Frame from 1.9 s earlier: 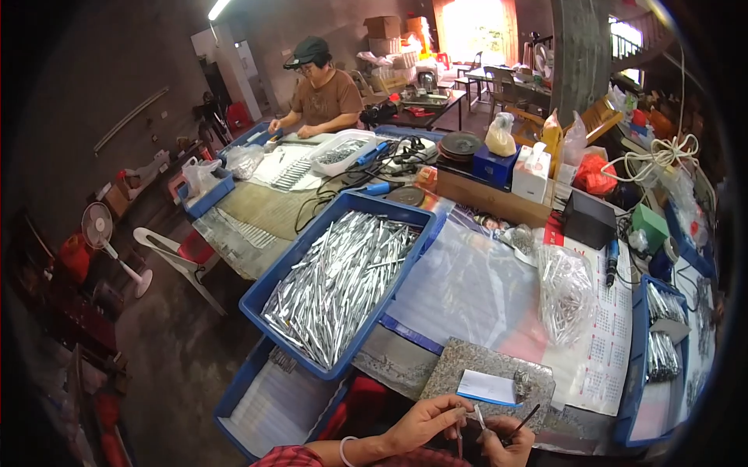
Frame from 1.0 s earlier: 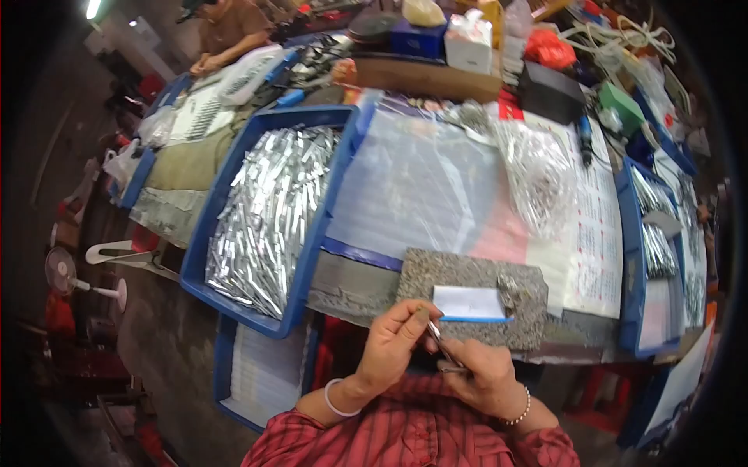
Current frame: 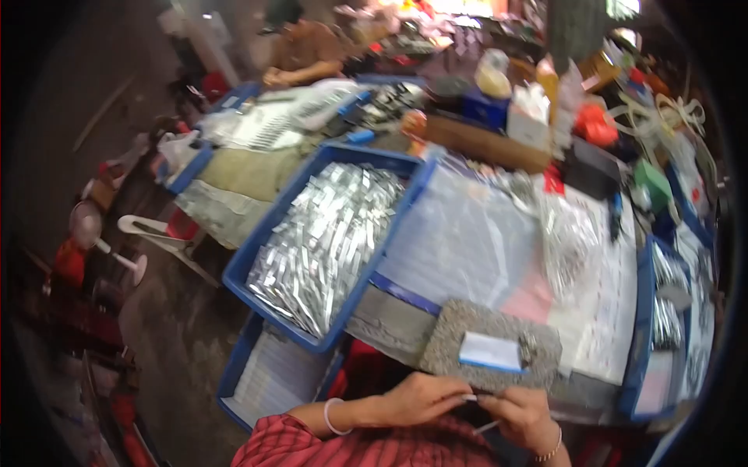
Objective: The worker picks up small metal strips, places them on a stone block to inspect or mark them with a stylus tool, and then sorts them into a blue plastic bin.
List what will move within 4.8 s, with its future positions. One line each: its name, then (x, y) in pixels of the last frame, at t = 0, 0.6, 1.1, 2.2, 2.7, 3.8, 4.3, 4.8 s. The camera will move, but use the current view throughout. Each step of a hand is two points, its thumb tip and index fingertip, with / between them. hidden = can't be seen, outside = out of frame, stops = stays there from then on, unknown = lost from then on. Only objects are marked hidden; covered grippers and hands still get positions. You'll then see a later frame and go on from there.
small hammer-like tool with thin dark handle: (491, 425) (558, 387) (552, 410) (535, 375) (530, 368) (523, 397) (561, 377) (557, 379)
silver metal strip: (470, 397) (494, 363) (487, 362) (478, 364) (473, 360) (461, 359) (480, 359) (480, 357)
left hand: (461, 402)/(468, 393) (466, 365)/(473, 356) (458, 364)/(472, 353) (454, 364)/(456, 357) (450, 358)/(455, 351) stops
right hand: (489, 411)/(482, 406) (570, 379)/(543, 372) (526, 383)/(524, 367) (524, 362)/(511, 364) (504, 356)/(503, 353) (461, 362)/(472, 352) (550, 366)/(533, 363) (546, 367)/(533, 365)

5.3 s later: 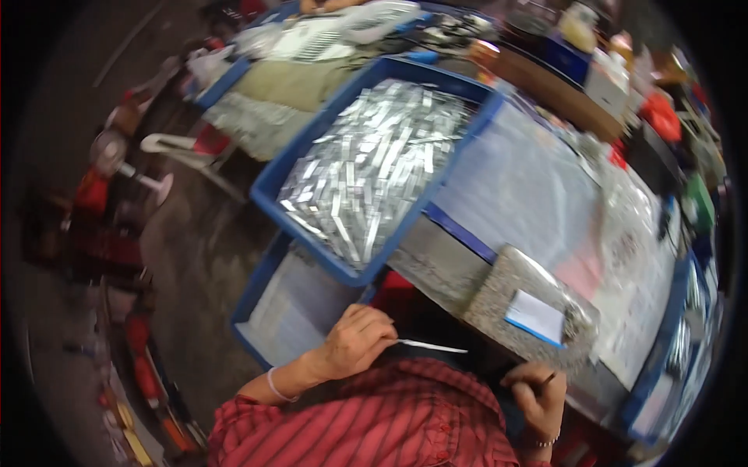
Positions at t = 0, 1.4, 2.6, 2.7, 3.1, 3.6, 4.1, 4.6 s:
small hammer-like tool with thin dark handle: (545, 383) (443, 373) (437, 366) (435, 365) (437, 364) (439, 368) stops
left hand: (389, 339)/(387, 335) (312, 295)/(315, 288) (410, 347)/(431, 339) (410, 345)/(430, 337) (412, 344)/(432, 336) (383, 328)/(397, 322) (290, 176)/(290, 166) (289, 170)/(281, 152)
right hand: (515, 382)/(511, 379) (441, 386)/(447, 381) (438, 382)/(440, 376) (437, 381)/(440, 375) (438, 381)/(443, 375) (439, 380)/(443, 375) (436, 385)/(439, 376) (437, 387)/(445, 380)

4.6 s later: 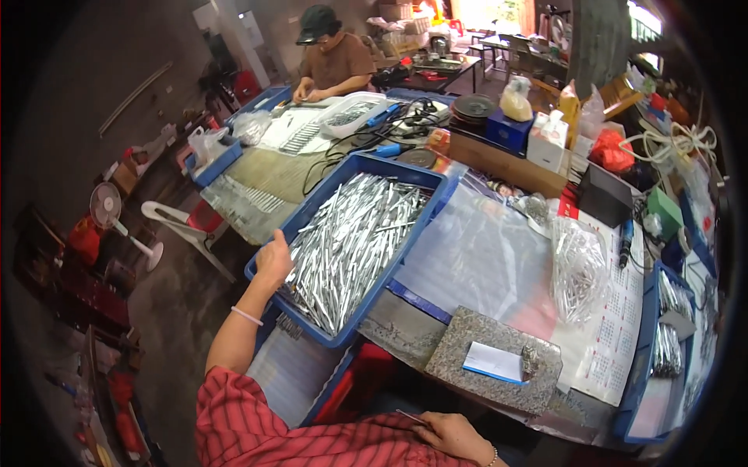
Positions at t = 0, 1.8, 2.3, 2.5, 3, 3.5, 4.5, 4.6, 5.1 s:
small hammer-like tool with thin dark handle: (414, 419) (533, 405) (575, 270) (568, 270) (575, 261) (590, 262) (523, 403) (521, 409) (508, 421)
silver metal strip: hidden (458, 378) (438, 387) (443, 390) (445, 396) (436, 401) (480, 390) stops
left hand: (281, 252)/(274, 236) (454, 370)/(465, 370) (432, 376)/(441, 372) (440, 381)/(451, 376) (444, 386)/(456, 381) (434, 386)/(441, 384) (469, 381)/(481, 374) (470, 382)/(483, 375) (465, 370)/(476, 370)
right hand: (415, 431)/(422, 425) (500, 411)/(502, 404) (573, 289)/(576, 286) (572, 289)/(575, 286) (576, 285)/(578, 282) (581, 281)/(583, 271) (492, 406)/(492, 397) (494, 408)/(491, 398) (488, 412)/(491, 396)

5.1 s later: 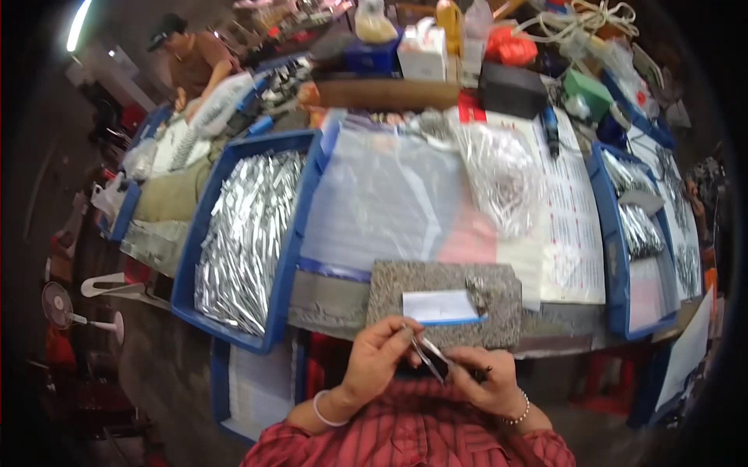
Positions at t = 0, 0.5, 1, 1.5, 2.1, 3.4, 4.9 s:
small hammer-like tool with thin dark handle: (479, 372) (464, 397) (442, 407) (441, 416) (517, 330) (473, 338) (522, 326)
silver metal strip: (428, 351) (425, 357) (418, 356) (427, 370) (444, 321) (429, 321) (429, 343)
left hand: (408, 333)/(421, 328) (410, 341)/(424, 335) (408, 346)/(419, 342) (411, 371)/(422, 364) (414, 327)/(420, 316) (412, 335)/(421, 318) (392, 345)/(389, 339)
right hand: (453, 369)/(447, 352) (444, 376)/(437, 357) (442, 383)/(431, 366) (453, 380)/(446, 372) (505, 324)/(485, 314) (428, 337)/(441, 323) (504, 331)/(488, 325)

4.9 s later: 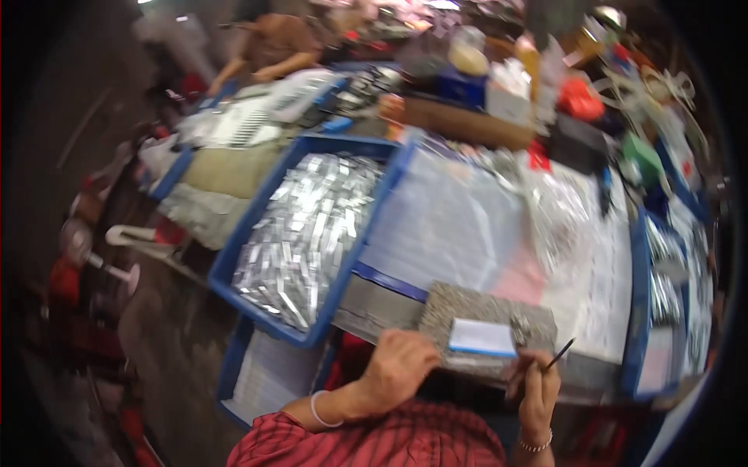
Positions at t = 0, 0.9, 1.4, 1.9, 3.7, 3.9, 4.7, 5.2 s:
small hammer-like tool with thin dark handle: (552, 362) (518, 368) (462, 387) (424, 383) hidden hidden (400, 380) (405, 386)
silver metal strip: (467, 365) (443, 385) (411, 399) (264, 321) hidden hidden hidden hidden
blue plastic bin with white foam liner: (275, 374) (275, 374) (275, 374) (275, 374) (289, 380) (291, 382) (272, 379) (272, 379)
left hand: (431, 362)/(432, 355) (408, 389)/(408, 385) (388, 402)/(392, 400) (255, 321)/(255, 321) (235, 383)/(227, 378) (235, 385)/(228, 379) (222, 334)/(219, 323) (235, 331)/(235, 329)
right hand: (535, 364)/(522, 357) (474, 383)/(473, 375) (434, 396)/(429, 388) (408, 394)/(404, 388) (352, 321)/(351, 329) (362, 345)/(361, 353) (378, 363)/(377, 372) (409, 405)/(409, 405)

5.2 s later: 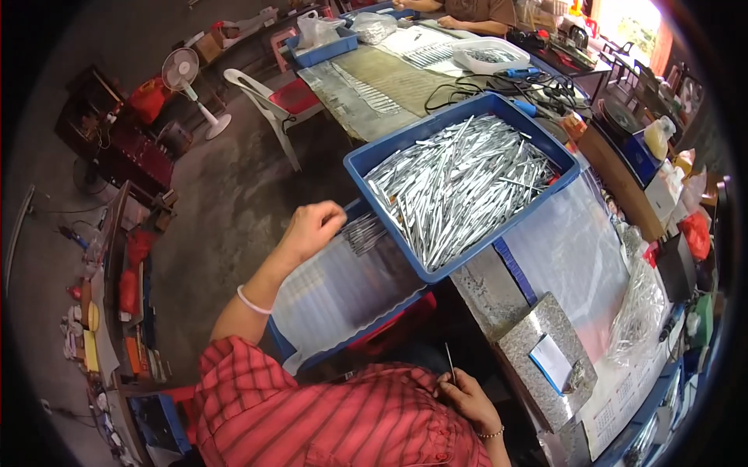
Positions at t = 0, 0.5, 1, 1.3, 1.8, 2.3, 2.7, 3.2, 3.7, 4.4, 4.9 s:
small hammer-like tool with thin dark handle: (451, 365) (440, 362) (438, 360) (442, 361) (443, 362) (440, 370) (438, 371) (436, 371) (501, 381) (568, 387) (524, 389)
silver metal strip: hidden hidden hidden hidden hidden hidden hidden hidden (501, 276) (548, 376) (511, 380)
left hand: (341, 221)/(340, 219) (346, 236)/(343, 230) (346, 238)/(344, 233) (348, 245)/(343, 239) (331, 228)/(327, 217) (388, 206)/(398, 206) (385, 204)/(390, 204) (375, 168)/(375, 172) (474, 288)/(478, 274) (527, 373)/(538, 362) (515, 369)/(520, 369)
right hand: (443, 384)/(442, 384) (434, 381)/(434, 379) (434, 380)/(434, 378) (435, 379)/(436, 378) (437, 379)/(441, 378) (435, 390)/(444, 383) (436, 391)/(445, 386) (437, 391)/(444, 383) (478, 389)/(479, 382) (540, 380)/(531, 377) (501, 402)/(488, 407)

